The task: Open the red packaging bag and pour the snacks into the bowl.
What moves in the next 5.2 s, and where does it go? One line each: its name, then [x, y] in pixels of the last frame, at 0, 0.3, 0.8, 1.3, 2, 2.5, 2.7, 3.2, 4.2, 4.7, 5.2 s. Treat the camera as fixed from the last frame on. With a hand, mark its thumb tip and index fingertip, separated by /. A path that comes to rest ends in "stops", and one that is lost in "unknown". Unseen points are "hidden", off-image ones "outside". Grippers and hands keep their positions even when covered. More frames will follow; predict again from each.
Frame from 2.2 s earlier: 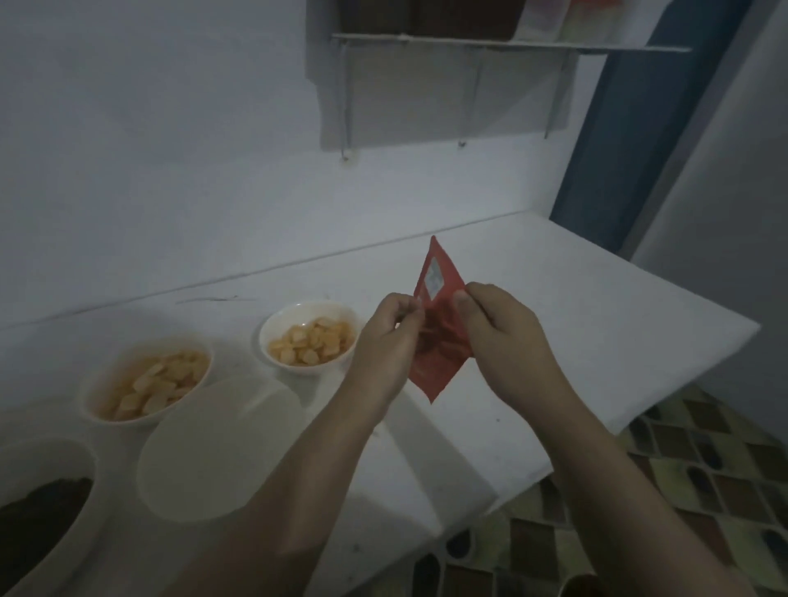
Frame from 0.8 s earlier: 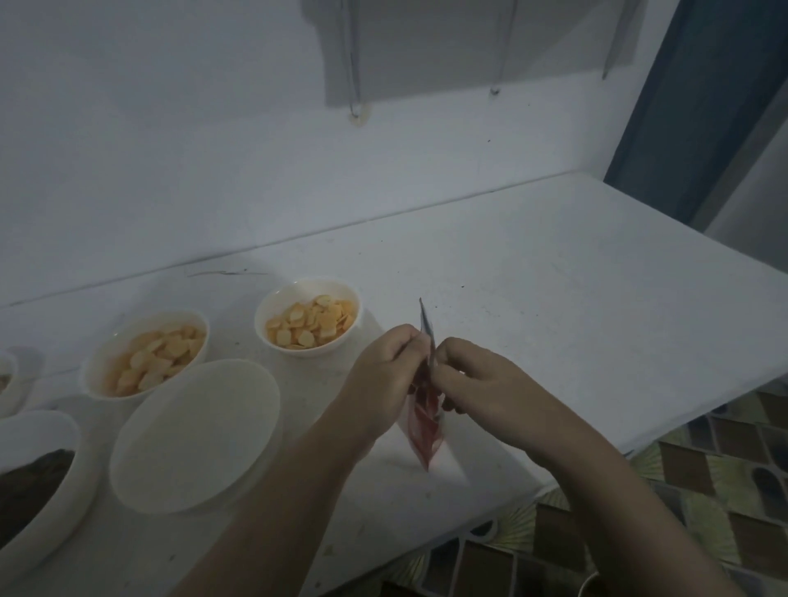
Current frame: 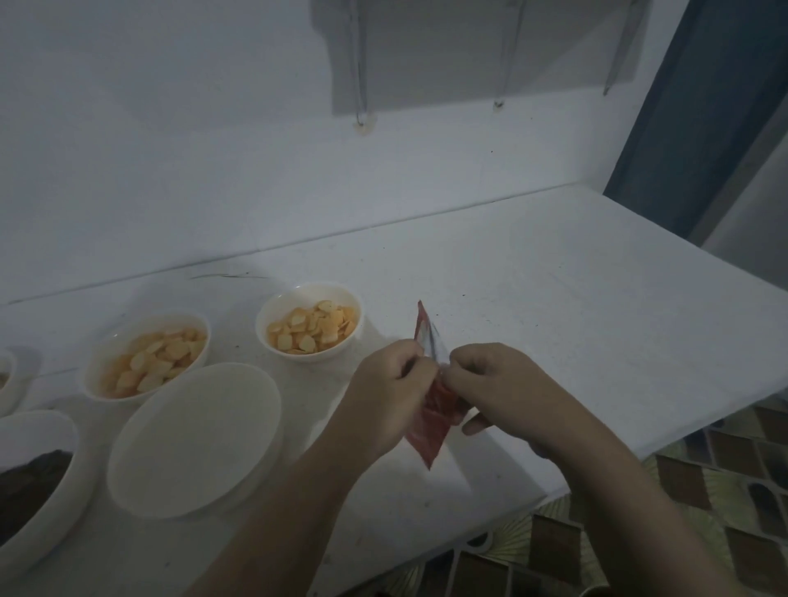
red foil snack bag: [431, 391] [433, 387] [443, 371] [455, 374] [432, 327] [364, 321] [291, 322] [101, 331] [81, 380] stops
left hand: [427, 358]/[416, 383] [430, 351]/[425, 377] [430, 335]/[416, 349] [427, 346]/[416, 366] [383, 327]/[408, 325] [329, 319]/[344, 308] [247, 301]/[283, 304] [44, 290]/[105, 298] outside/[34, 342] outside/[8, 347] outside
right hand: [443, 369]/[459, 400] [439, 352]/[450, 374] [464, 341]/[483, 360] [472, 321]/[484, 348] [483, 280]/[496, 333] [401, 266]/[412, 326] [311, 263]/[322, 328] [108, 290]/[133, 336] [149, 352]/[152, 351] [172, 362]/[182, 359] [175, 368]/[187, 364]

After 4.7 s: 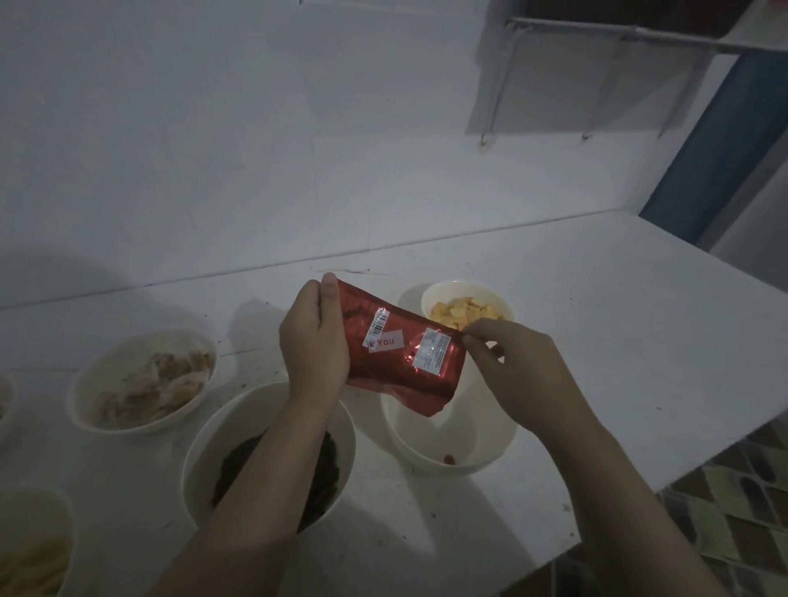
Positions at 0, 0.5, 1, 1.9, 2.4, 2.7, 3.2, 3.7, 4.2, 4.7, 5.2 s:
red foil snack bag: [396, 347] [393, 348] [392, 346] [395, 340] [399, 343] [405, 353] [434, 315] [457, 311] [457, 315] [480, 339] [480, 340]
left hand: [325, 275]/[335, 316] [324, 273]/[332, 314] [327, 269]/[330, 311] [338, 260]/[337, 307] [343, 262]/[344, 304] [359, 264]/[356, 308] [365, 290]/[384, 292] [409, 289]/[422, 274] [400, 284]/[412, 271] [429, 298]/[446, 300] [444, 284]/[447, 289]
right hand: [468, 335]/[457, 334] [462, 341]/[454, 339] [462, 343]/[453, 337] [469, 345]/[462, 343] [470, 349]/[463, 348] [449, 336]/[428, 327] [508, 328]/[482, 326] [530, 323]/[512, 293] [505, 334]/[486, 301] [518, 305]/[506, 297] [472, 353]/[465, 354]

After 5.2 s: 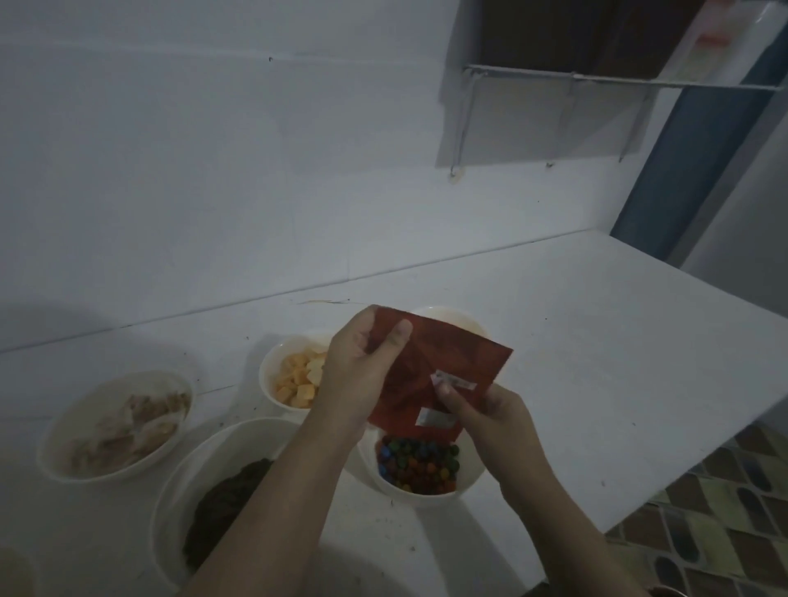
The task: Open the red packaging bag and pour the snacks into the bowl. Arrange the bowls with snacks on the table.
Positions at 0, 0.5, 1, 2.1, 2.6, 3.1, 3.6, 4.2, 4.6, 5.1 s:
red foil snack bag: [431, 373] [419, 329] [538, 309] outside outside outside outside outside hidden hidden
left hand: [406, 317]/[410, 321] [366, 301]/[367, 296] [466, 299]/[461, 300] outside [718, 588]/[728, 595] [730, 583]/[737, 586] outside outside [603, 459]/[595, 450] outside
right hand: [438, 382]/[433, 383] [480, 345]/[497, 334] [574, 363]/[565, 344] outside outside outside outside outside [688, 424]/[674, 442] [181, 468]/[142, 512]

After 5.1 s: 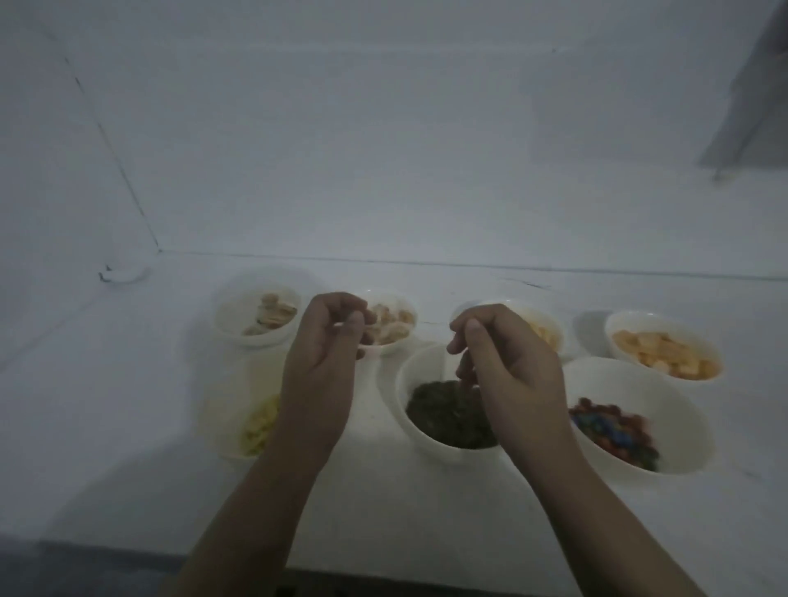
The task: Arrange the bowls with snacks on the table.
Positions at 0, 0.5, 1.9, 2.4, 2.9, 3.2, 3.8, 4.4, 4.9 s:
small white bowl of square orange crackers: [532, 330] [532, 330] [532, 330] [532, 330] [532, 330] [532, 330] [518, 331] [499, 304] [500, 286]
small white bowl of round orange crackers: [662, 348] [662, 348] [662, 348] [662, 348] [662, 348] [662, 348] [657, 346] [627, 317] [618, 293]
small white bowl full of wrapped candies: [385, 321] [385, 321] [399, 279] stops
small white bowl with a few wrapped candies: [257, 314] [257, 314] [312, 277] stops
left hand: [354, 315]/[369, 310] [267, 291]/[275, 290] [308, 291]/[330, 283] [325, 279]/[333, 274] [397, 287]/[408, 283] [503, 307]/[517, 305] [553, 361]/[552, 353] [528, 321]/[534, 319] [531, 304]/[536, 301]
right hand: [475, 324]/[455, 337] [329, 285]/[318, 288] [389, 289]/[376, 288] [385, 279]/[381, 276] [460, 286]/[451, 287] [581, 299]/[565, 302] [695, 383]/[669, 376] [642, 336]/[633, 333] [626, 310]/[615, 306]

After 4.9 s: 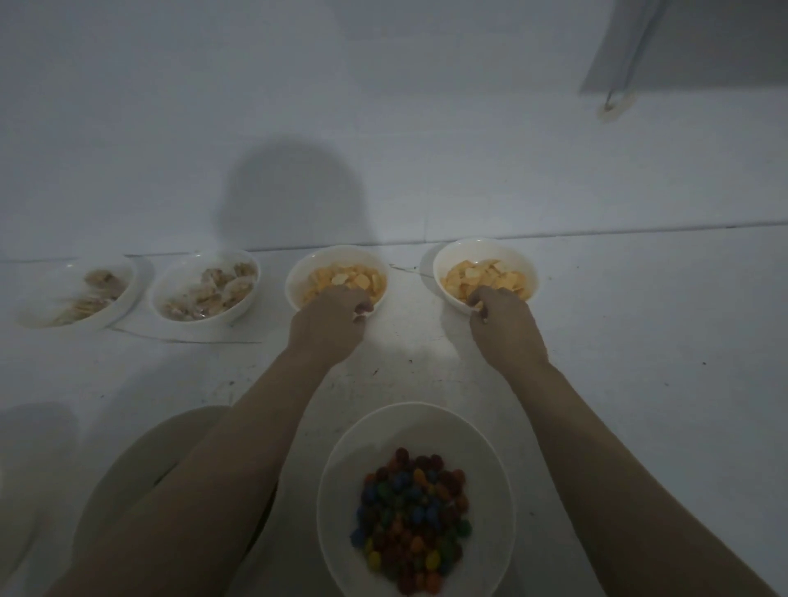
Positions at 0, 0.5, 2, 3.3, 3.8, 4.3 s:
large white bowl for colorful candies: [416, 505] [416, 505] [416, 505] [416, 505] [416, 505] [425, 408]
large white bowl of dark snacks: [166, 492] [166, 492] [190, 434] [166, 412] [138, 423] [141, 428]
large white bowl of yellow stick snacks: outside outside outside [4, 412] outside outside
left hand: [358, 313]/[370, 306] [281, 415]/[260, 426] [18, 563]/outside [18, 463]/[77, 439] outside/[45, 434] [90, 498]/[113, 439]
right hand: [479, 309]/[470, 301] [338, 415]/[333, 414] [136, 513]/[118, 496] [152, 445]/[137, 406] [146, 445]/[142, 399] [345, 461]/[378, 408]

